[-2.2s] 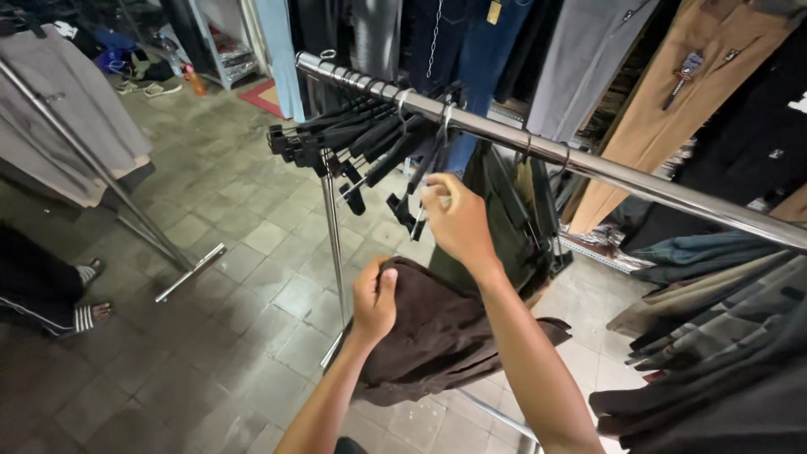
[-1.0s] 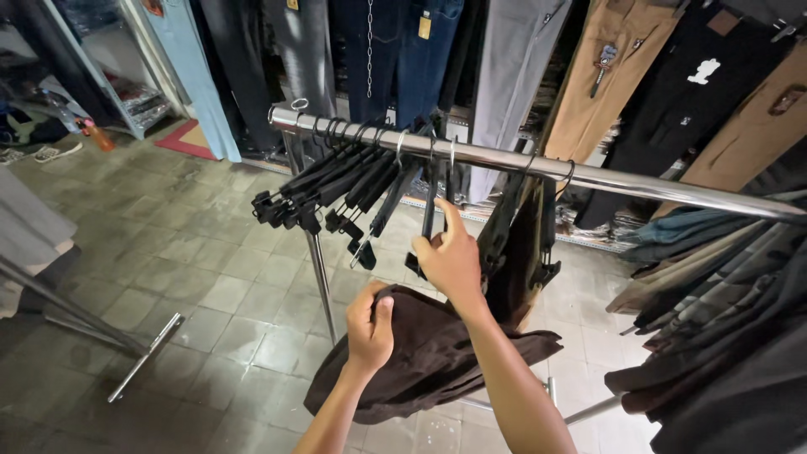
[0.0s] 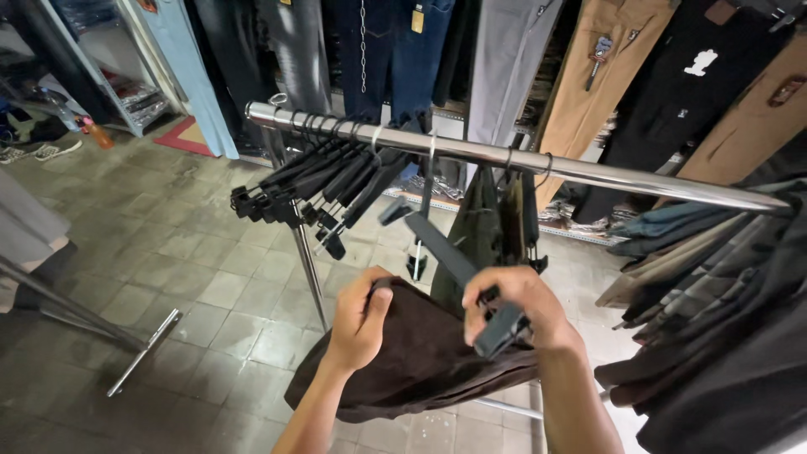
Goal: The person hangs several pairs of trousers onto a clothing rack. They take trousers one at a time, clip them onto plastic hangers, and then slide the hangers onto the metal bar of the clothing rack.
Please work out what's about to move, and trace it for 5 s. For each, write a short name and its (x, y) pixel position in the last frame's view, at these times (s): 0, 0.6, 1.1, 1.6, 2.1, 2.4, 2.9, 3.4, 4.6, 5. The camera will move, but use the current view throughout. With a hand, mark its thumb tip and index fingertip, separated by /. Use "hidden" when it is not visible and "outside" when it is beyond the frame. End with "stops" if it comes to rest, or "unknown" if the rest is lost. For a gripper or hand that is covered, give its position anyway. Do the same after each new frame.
dark brown trousers: (416, 356) (460, 385) (524, 435) (614, 410) (639, 395) (662, 404) (702, 403) (730, 409) (693, 370) (706, 389)
black plastic clip hanger: (451, 262) (453, 278) (523, 305) (672, 320) (738, 345) (757, 362) (790, 365) (800, 368) (753, 310) (782, 338)
left hand: (384, 287)/(398, 291) (395, 302)/(408, 306) (495, 334)/(501, 331) (585, 330)/(599, 335) (611, 315)/(623, 326) (644, 323)/(645, 331) (675, 335)/(677, 323) (711, 324)/(714, 325) (637, 270)/(631, 264) (665, 279)/(663, 271)
right hand: (512, 291)/(466, 305) (466, 260)/(457, 284) (523, 315)/(516, 331) (669, 322)/(653, 275) (696, 320)/(690, 296) (711, 328)/(700, 310) (741, 329)/(723, 310) (739, 330)/(730, 307) (769, 324)/(797, 316) (722, 290)/(702, 265)

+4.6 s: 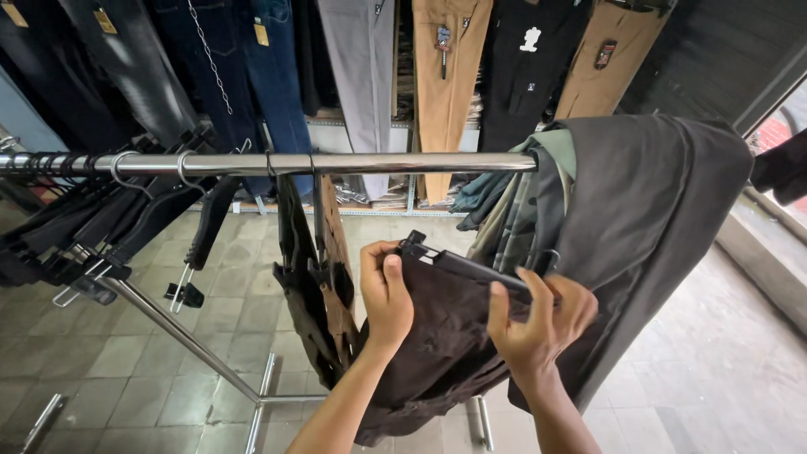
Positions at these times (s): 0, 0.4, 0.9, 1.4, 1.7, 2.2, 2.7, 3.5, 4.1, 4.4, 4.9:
dark brown trousers: (444, 340) (452, 356) (440, 361) (427, 337) (421, 347) (415, 346) (422, 360) (436, 362) (439, 352) (418, 336) (413, 340)
black plastic clip hanger: (479, 271) (494, 293) (495, 316) (453, 281) (452, 288) (443, 270) (406, 263) (437, 241) (439, 230) (422, 244) (407, 271)
left hand: (390, 255)/(397, 249) (417, 258)/(420, 250) (408, 258)/(409, 249) (363, 250)/(363, 247) (355, 248)/(354, 247) (334, 242)/(333, 239) (467, 322)/(461, 298) (491, 302)/(486, 304) (496, 290)/(481, 294) (496, 287)/(479, 292) (486, 293)/(481, 295)
right hand: (490, 282)/(513, 268) (442, 260)/(428, 239) (431, 276)/(431, 242) (499, 316)/(501, 295) (512, 339)/(502, 312) (509, 314)/(513, 285) (479, 296)/(485, 265) (511, 281)/(514, 260) (518, 266)/(519, 247) (509, 268)/(509, 248) (497, 286)/(494, 256)

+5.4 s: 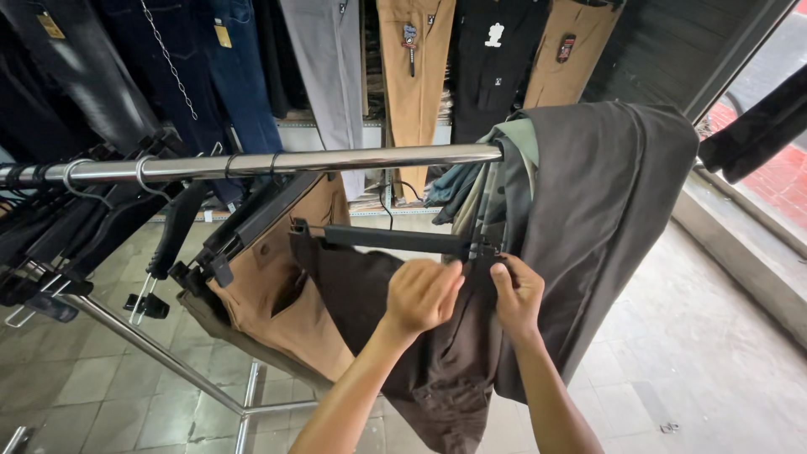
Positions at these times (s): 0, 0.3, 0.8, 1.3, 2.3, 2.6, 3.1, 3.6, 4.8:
black plastic clip hanger: (391, 240) (383, 256) (383, 265) (385, 278) (386, 263) (382, 256) (380, 257) (385, 250) (499, 265)
left hand: (462, 275)/(463, 265) (467, 257)/(470, 239) (482, 255)/(472, 248) (472, 260)/(477, 255) (459, 252)/(478, 244) (490, 252)/(484, 242) (491, 252)/(483, 246) (494, 252)/(487, 240) (394, 240)/(402, 240)
right hand: (497, 262)/(489, 261) (494, 266)/(490, 265) (480, 272)/(500, 245) (474, 265)/(496, 253) (489, 267)/(498, 254) (495, 271)/(498, 273) (513, 263)/(514, 266) (509, 267)/(517, 257) (412, 236)/(414, 209)

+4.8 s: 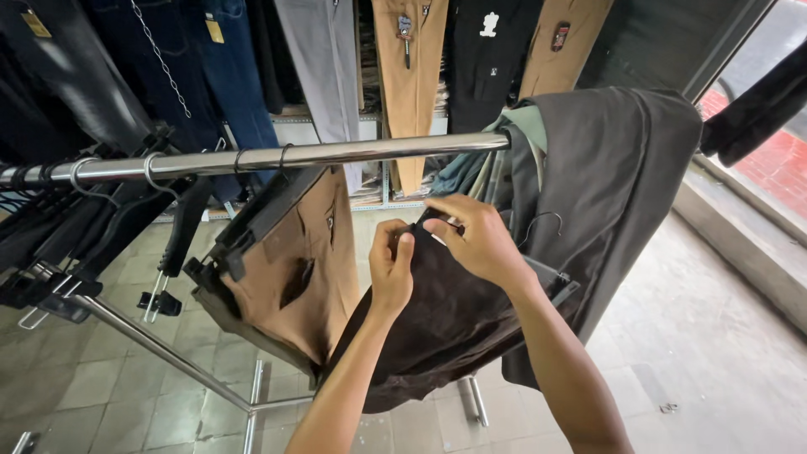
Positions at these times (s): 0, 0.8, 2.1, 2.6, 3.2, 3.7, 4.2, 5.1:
dark brown trousers: (448, 322) (437, 326) (388, 298) (379, 302) (403, 321) (392, 293) (344, 290) (320, 311)
black plastic clip hanger: (511, 252) (505, 261) (403, 211) (400, 240) (411, 209) (384, 200) (341, 204) (320, 209)
tan trousers on hanger: (296, 277) (296, 277) (296, 277) (296, 277) (296, 277) (296, 277) (276, 282) (279, 319)
olive trousers on hanger: (221, 309) (221, 309) (221, 309) (221, 309) (221, 309) (221, 309) (223, 296) (244, 326)
left hand: (405, 232)/(411, 232) (411, 231)/(416, 235) (294, 243)/(296, 244) (392, 311)/(390, 304) (415, 255)/(408, 225) (318, 293)/(300, 290) (316, 273)/(286, 255) (249, 179)/(248, 151)
right hand: (424, 227)/(424, 200) (436, 237)/(439, 217) (461, 219)/(462, 210) (413, 226)/(405, 235) (423, 205)/(417, 218) (382, 212)/(385, 206) (336, 219)/(340, 209) (316, 174)/(321, 144)

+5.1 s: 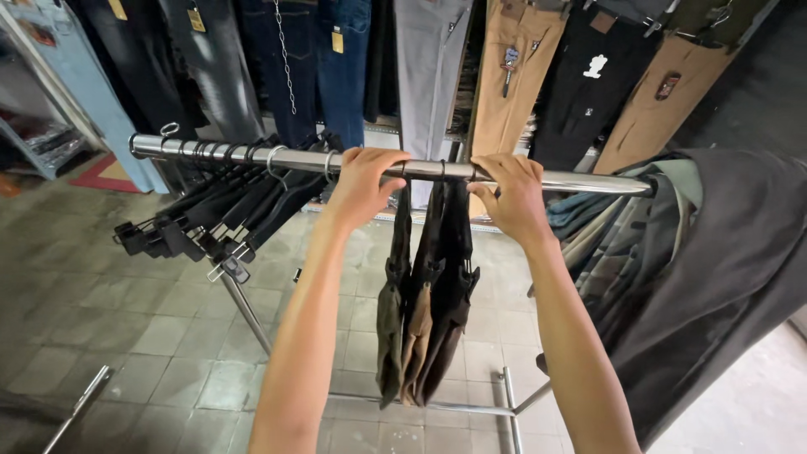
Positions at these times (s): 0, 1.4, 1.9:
dark brown trousers: (448, 315) (436, 304) (435, 334)
black plastic clip hanger: (460, 221) (438, 219) (442, 227)
tan trousers on hanger: (422, 315) (408, 289) (409, 321)
olive trousers on hanger: (392, 315) (370, 305) (370, 319)
left hand: (405, 184)/(411, 159) (394, 177)/(405, 157) (322, 284)/(284, 265)
right hand: (465, 189)/(474, 162) (439, 190)/(443, 156) (469, 236)/(474, 205)

